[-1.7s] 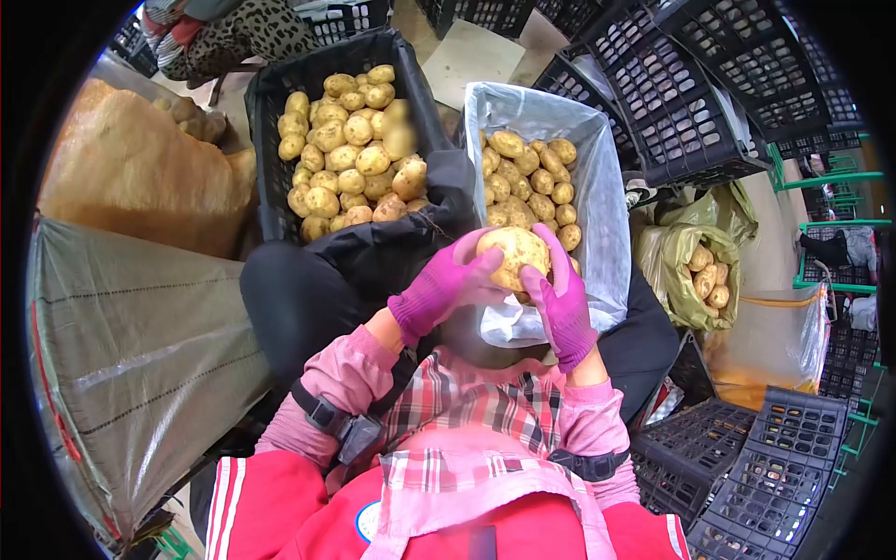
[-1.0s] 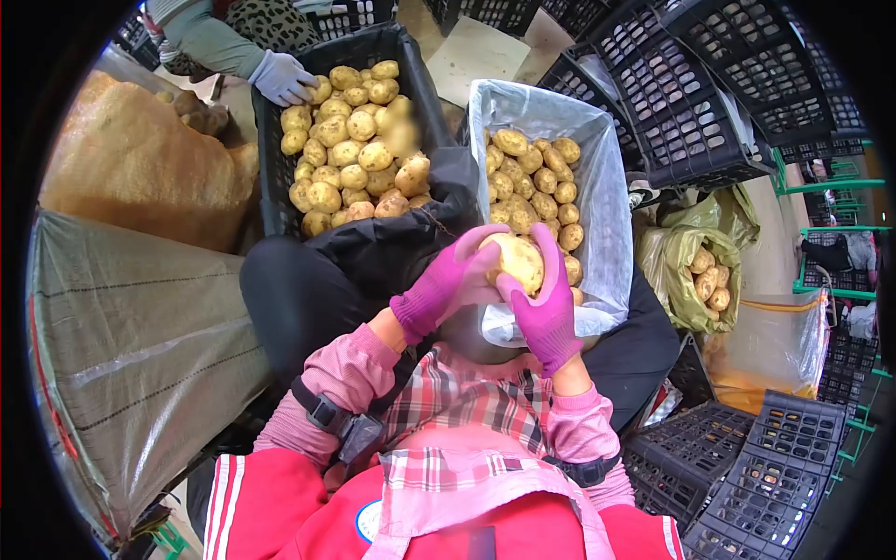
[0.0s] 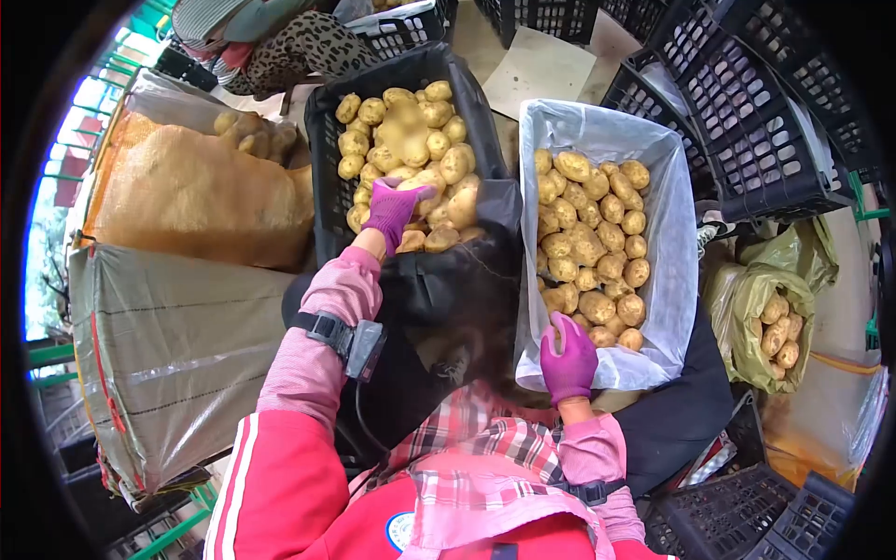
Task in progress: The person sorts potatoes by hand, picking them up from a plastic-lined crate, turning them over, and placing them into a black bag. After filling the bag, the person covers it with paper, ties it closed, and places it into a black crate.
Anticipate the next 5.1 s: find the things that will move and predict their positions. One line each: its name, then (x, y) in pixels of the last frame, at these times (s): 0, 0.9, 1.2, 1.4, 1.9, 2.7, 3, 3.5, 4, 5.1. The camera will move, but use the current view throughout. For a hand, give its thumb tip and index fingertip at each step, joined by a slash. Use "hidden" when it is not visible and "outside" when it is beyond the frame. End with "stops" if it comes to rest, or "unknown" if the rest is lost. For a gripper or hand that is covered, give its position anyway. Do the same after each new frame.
large round yellow potato: (421, 190) (425, 211) stops
large oblong spotted potato: hidden hidden hidden hidden hidden (573, 277) (619, 352) (556, 360) (542, 348) (537, 347)
small round yellow potato: hidden hidden hidden hidden hidden (580, 319) (601, 393) (553, 405) (538, 396) (534, 395)
left hand: (435, 187)/(405, 181) (480, 230)/(474, 206) (483, 228)/(478, 203) (485, 229)/(480, 203) (493, 231)/(494, 201) (503, 252)/(516, 226) (508, 262)/(518, 240) (548, 356)/(561, 299) (543, 320)/(554, 288) (538, 318)/(549, 301)
right hand: (547, 331)/(556, 315) (561, 309)/(574, 290) (546, 253)/(565, 231) (543, 253)/(559, 235) (552, 319)/(549, 293) (576, 291)/(574, 263) (615, 374)/(630, 305) (543, 384)/(592, 318) (539, 369)/(578, 319) (531, 370)/(572, 325)

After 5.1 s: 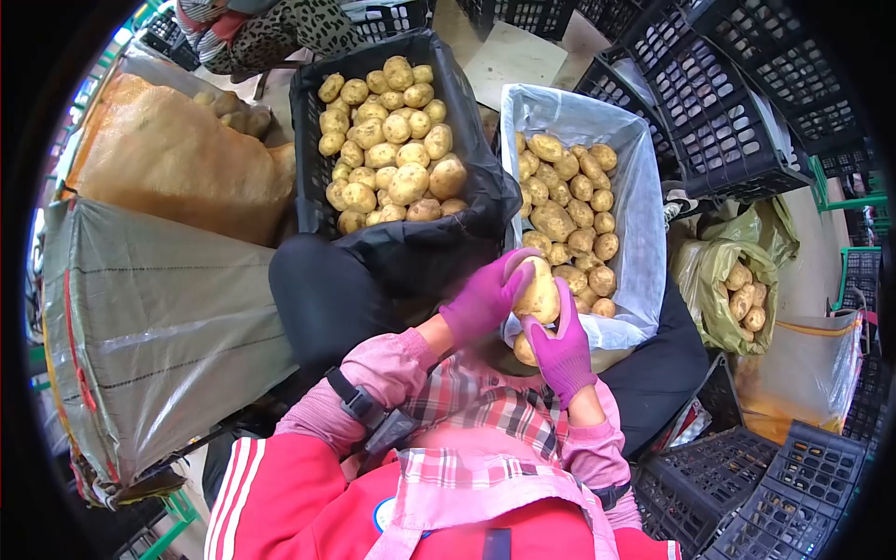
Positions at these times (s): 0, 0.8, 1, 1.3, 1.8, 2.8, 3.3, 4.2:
large oblong spotted potato: (536, 291) (365, 211) (347, 221) (343, 220) stops
small round yellow potato: (528, 349) (588, 293) (626, 280) (622, 272) (590, 284) (365, 195) (367, 202) (370, 214)
left hand: (531, 269)/(538, 256) (385, 191)/(353, 172) (362, 207)/(342, 201) (355, 214)/(339, 204) (574, 270)/(576, 274) (385, 216)/(379, 206) (487, 210)/(488, 180) (545, 267)/(525, 230)
right hand: (524, 322)/(559, 280) (613, 266)/(584, 261) (648, 261)/(622, 256) (638, 266)/(622, 248) (589, 305)/(596, 253) (632, 290)/(626, 274) (576, 236)/(576, 225) (589, 234)/(565, 214)

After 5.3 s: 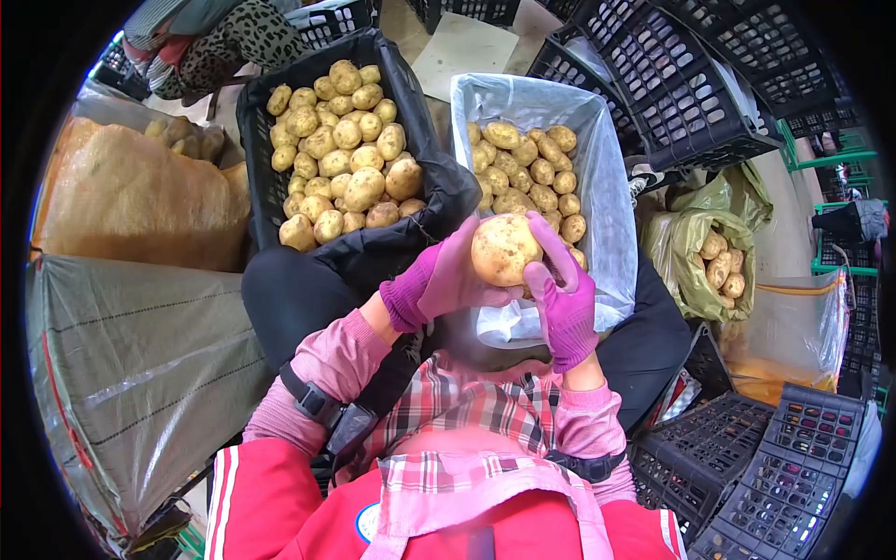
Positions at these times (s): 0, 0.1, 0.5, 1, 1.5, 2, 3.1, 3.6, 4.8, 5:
oval speckled yellow potato: (505, 249) (505, 250) (512, 250) (507, 271) (292, 151) hidden (286, 177) stops
oval yellow potato: hidden hidden hidden hidden hidden hidden (513, 255) (536, 254) (474, 202) (382, 138)
left hand: (505, 262)/(514, 223) (497, 249)/(515, 226) (517, 279)/(519, 215) (510, 305)/(512, 229) (304, 161)/(289, 138) (360, 132)/(348, 108) (511, 277)/(506, 226) (530, 274)/(533, 222) (464, 202)/(466, 182) (384, 131)/(374, 122)
right hand: (523, 269)/(538, 219) (535, 261)/(538, 220) (515, 237)/(526, 210) (533, 231)/(526, 227) (554, 246)/(542, 236) (572, 224)/(573, 215) (537, 235)/(521, 231) (570, 247)/(551, 230) (533, 250)/(526, 236) (486, 294)/(500, 269)

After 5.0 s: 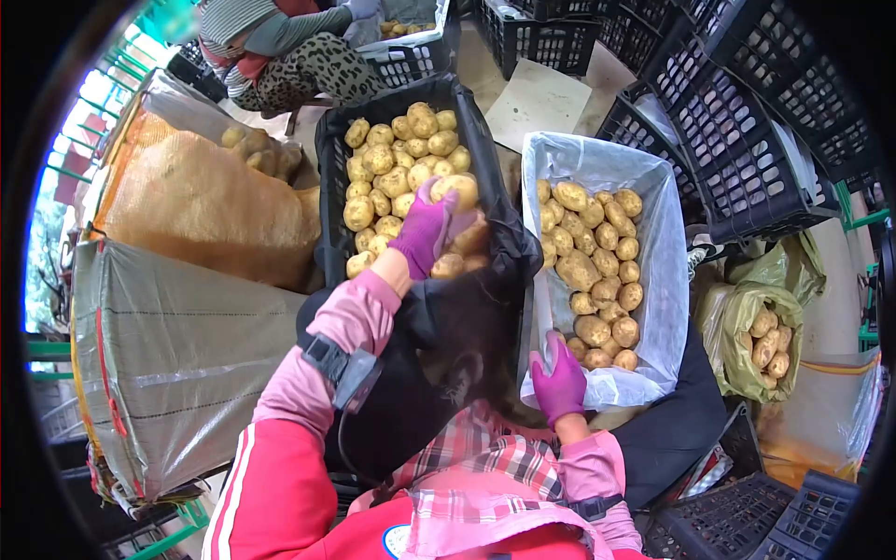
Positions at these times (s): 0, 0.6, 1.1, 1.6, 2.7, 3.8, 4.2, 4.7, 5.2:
oval yellow potato: (454, 193) (455, 155) stops
round speckled yellow potato: hidden hidden hidden (568, 303) (577, 303) (467, 195) stops
plump yellow potato: hidden hidden hidden hidden hidden hidden hidden (612, 304) (569, 315)
left hand: (455, 189)/(446, 176) (480, 170)/(468, 143) (558, 336)/(562, 316) (566, 317)/(563, 283) (566, 328)/(566, 272) (466, 213)/(461, 179) (478, 210)/(471, 181) (494, 196)/(481, 164) (545, 313)/(562, 298)
right hand: (534, 357)/(552, 334) (537, 355)/(547, 340) (591, 293)/(606, 278) (583, 303)/(588, 271) (578, 330)/(599, 283) (643, 330)/(640, 317) (614, 334)/(621, 314) (603, 309)/(619, 293) (567, 344)/(598, 286)

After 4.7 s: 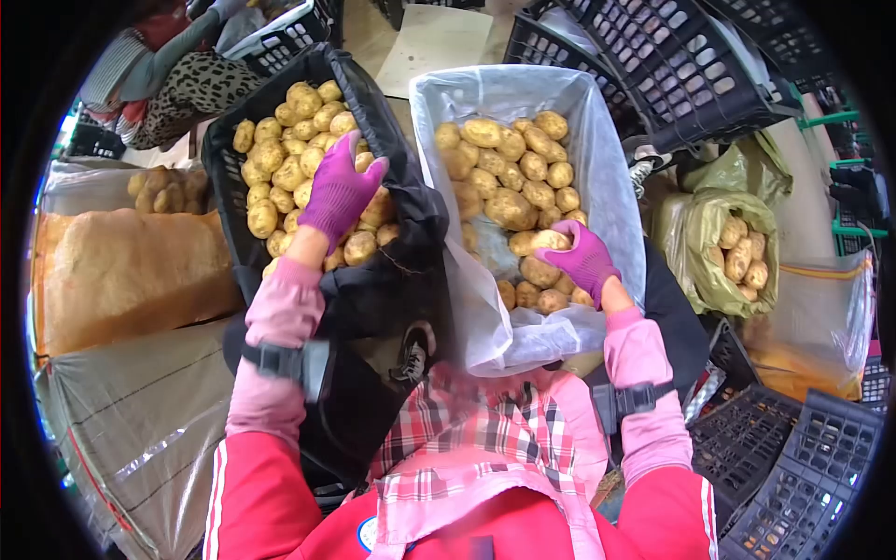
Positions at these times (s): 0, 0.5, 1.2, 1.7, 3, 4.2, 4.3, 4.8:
plump yellow potato: (550, 242) (487, 278) (479, 273) (478, 290) (336, 154) stops
smooth oval yellow potato: hidden hidden hidden hidden hidden (493, 274) (486, 279) (476, 284)
left hand: (379, 161)/(358, 130) (442, 296)/(469, 265) (455, 320)/(448, 244) (468, 333)/(454, 261) (475, 300)/(470, 238) (488, 314)/(489, 260) (481, 321)/(492, 266) (478, 338)/(478, 246)
right hand: (540, 252)/(556, 229) (477, 329)/(508, 242) (488, 272)/(493, 233) (491, 280)/(489, 254) (557, 226)/(577, 202) (512, 288)/(510, 252) (515, 293)/(509, 251) (489, 286)/(494, 253)

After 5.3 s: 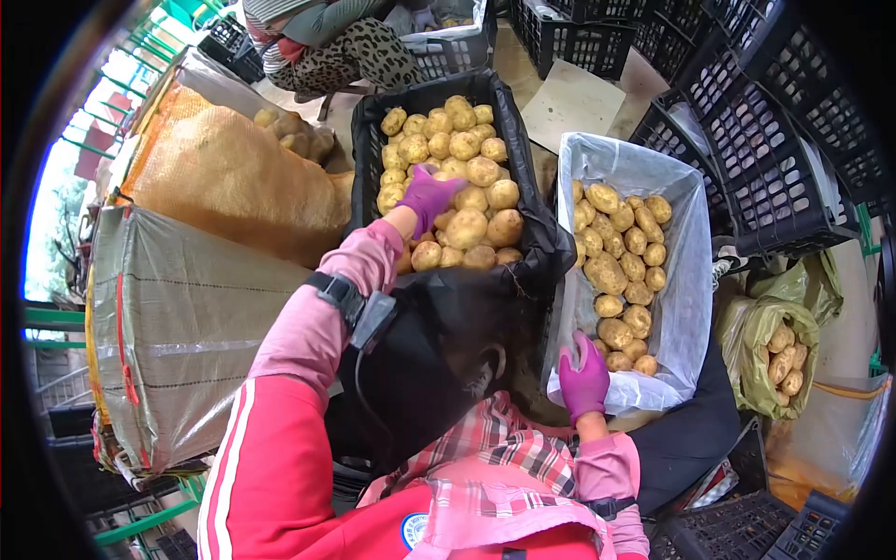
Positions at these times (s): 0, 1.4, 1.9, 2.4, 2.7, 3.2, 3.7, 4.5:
smooth oval yellow potato: (448, 179) (477, 200) stops
large brownish potato: (615, 333) (613, 324) (610, 322) (611, 329) (622, 312) (620, 312) (625, 320) (636, 317)
left hand: (461, 180)/(436, 171) (577, 318)/(578, 280) (608, 330)/(608, 292) (614, 331)/(611, 303) (619, 312)/(614, 285) (612, 326)/(611, 278) (599, 299)/(605, 275) (619, 316)/(628, 286)
right hand: (566, 351)/(576, 332) (621, 318)/(618, 324) (638, 326)/(629, 310) (654, 322)/(627, 321) (668, 310)/(661, 290) (670, 301)/(637, 292) (668, 316)/(628, 299) (677, 325)/(639, 297)

